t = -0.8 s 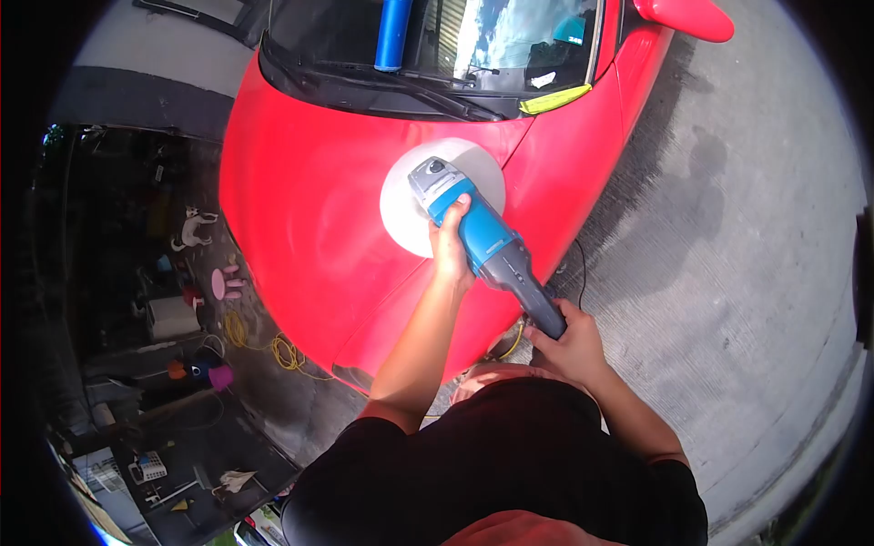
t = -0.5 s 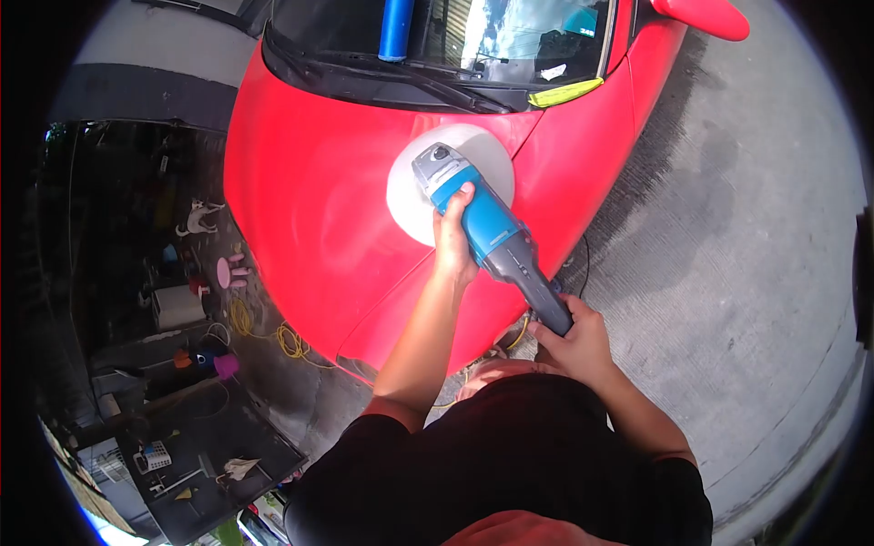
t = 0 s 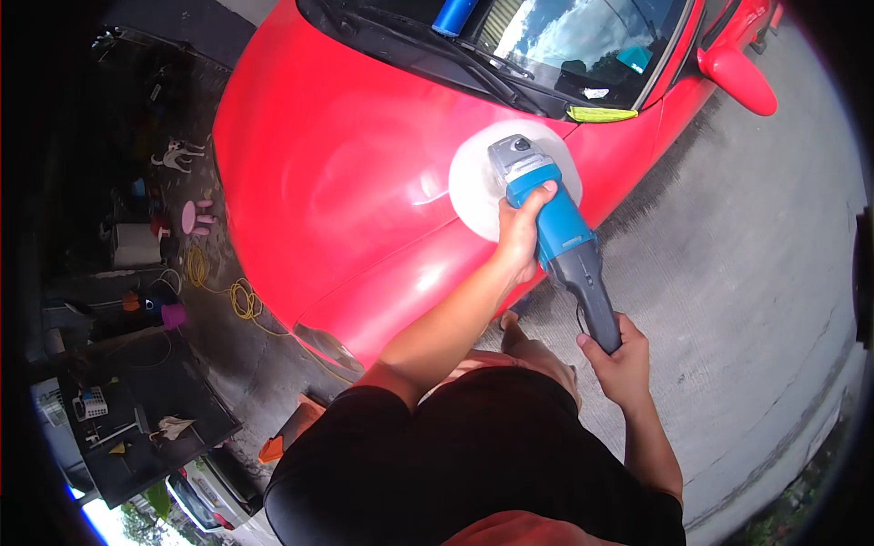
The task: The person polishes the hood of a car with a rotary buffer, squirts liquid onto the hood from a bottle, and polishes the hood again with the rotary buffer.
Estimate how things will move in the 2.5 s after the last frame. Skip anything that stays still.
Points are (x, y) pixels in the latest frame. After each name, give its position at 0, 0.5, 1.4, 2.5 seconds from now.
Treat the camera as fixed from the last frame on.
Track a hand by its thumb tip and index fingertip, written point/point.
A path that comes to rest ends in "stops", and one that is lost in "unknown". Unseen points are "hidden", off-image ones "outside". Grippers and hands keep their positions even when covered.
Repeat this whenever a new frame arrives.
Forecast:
blue rotary buffer with white pad: (549, 222) (520, 240) (500, 242) (446, 249)
left hand: (552, 184)/(534, 190) (518, 207)/(505, 213) (491, 219)/(490, 226) (427, 234)/(440, 235)
right hand: (581, 338)/(597, 323) (562, 346)/(578, 329) (553, 315)/(564, 299) (497, 280)/(508, 267)

